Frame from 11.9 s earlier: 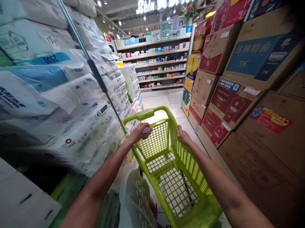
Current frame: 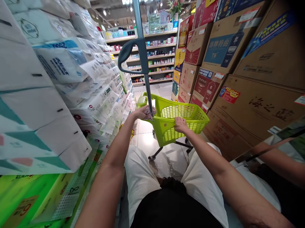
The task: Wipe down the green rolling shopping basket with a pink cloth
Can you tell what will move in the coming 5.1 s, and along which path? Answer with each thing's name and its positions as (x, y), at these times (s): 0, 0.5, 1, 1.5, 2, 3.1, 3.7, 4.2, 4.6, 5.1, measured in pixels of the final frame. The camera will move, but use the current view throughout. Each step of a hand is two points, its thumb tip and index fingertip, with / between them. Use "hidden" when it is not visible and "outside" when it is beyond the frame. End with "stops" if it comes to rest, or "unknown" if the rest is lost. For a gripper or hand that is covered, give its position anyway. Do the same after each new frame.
pink cloth: (150, 112) (147, 119) (149, 123) (152, 128) (154, 135) (151, 131) (151, 131) (152, 131) (158, 144) (155, 140)
left hand: (149, 119)/(151, 110) (148, 118)/(147, 118) (146, 129)/(147, 123) (152, 130)/(154, 127) (157, 139)/(157, 133) (155, 131)/(148, 131) (156, 131)/(149, 131) (156, 132)/(151, 132) (162, 143)/(156, 142) (159, 140)/(154, 139)
right hand: (175, 126)/(175, 121) (174, 128)/(173, 123) (173, 128)/(172, 123) (171, 124)/(171, 125) (171, 121)/(170, 127) (170, 124)/(170, 128) stops

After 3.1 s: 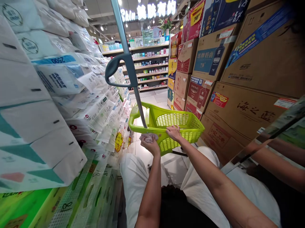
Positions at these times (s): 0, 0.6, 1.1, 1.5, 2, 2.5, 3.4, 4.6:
green rolling shopping basket: (167, 127) (167, 127) (167, 126) (168, 127) (167, 126) (167, 126) (168, 128) (173, 130)
pink cloth: (149, 138) (148, 138) (149, 138) (156, 150) (153, 146) (151, 142) (150, 142) (148, 123)
left hand: (153, 137)/(146, 138) (153, 137)/(147, 138) (154, 139)/(148, 138) (160, 149)/(154, 149) (156, 147)/(151, 146) (154, 143)/(149, 143) (152, 139)/(148, 141) (149, 123)/(145, 122)

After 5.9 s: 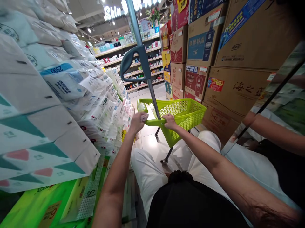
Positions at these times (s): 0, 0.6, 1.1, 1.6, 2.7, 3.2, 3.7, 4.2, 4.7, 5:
green rolling shopping basket: (173, 117) (173, 115) (172, 114) (171, 115) (164, 116) (163, 115) (161, 114) stops
pink cloth: (144, 117) (153, 117) (156, 122) (157, 118) (152, 120) (151, 123) (146, 117) (142, 117) (138, 118) (149, 119)
left hand: (143, 120)/(145, 116) (153, 119)/(155, 119) (158, 128)/(161, 126) (160, 119)/(159, 119) (152, 124)/(152, 119) (153, 128)/(150, 123) (147, 124)/(148, 118) (145, 122)/(146, 118) (141, 122)/(142, 117) (154, 125)/(153, 121)
right hand: (165, 125)/(163, 122) (168, 124)/(165, 122) (170, 123)/(169, 122) (171, 123)/(169, 122) (174, 122)/(167, 120) (171, 127)/(167, 115) (168, 125)/(163, 119) (177, 115)/(173, 117) (176, 114)/(173, 116) (172, 116)/(171, 117)

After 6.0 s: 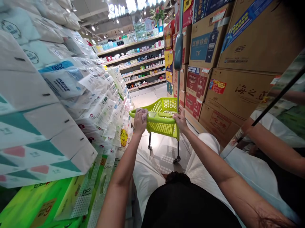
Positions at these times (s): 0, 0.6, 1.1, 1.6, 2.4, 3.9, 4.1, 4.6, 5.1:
green rolling shopping basket: (159, 116) (159, 116) (159, 115) (159, 116) (160, 117) (163, 115) (162, 114) (163, 114) (165, 114)
pink cloth: (142, 115) (158, 110) (158, 109) (156, 117) (149, 116) (142, 122) (154, 123) (159, 122) (151, 123)
left hand: (145, 116)/(145, 114) (162, 109)/(162, 113) (162, 109)/(160, 112) (160, 120)/(160, 113) (152, 117)/(151, 114) (148, 124)/(146, 120) (156, 124)/(154, 121) (159, 123)/(154, 119) (149, 123)/(146, 122)
right hand: (173, 116)/(173, 118) (175, 115)/(175, 119) (178, 113)/(178, 117) (179, 113)/(178, 117) (186, 111)/(182, 111) (177, 111)/(176, 113) (176, 111)/(175, 113) (177, 111)/(176, 113) (180, 110)/(179, 113)

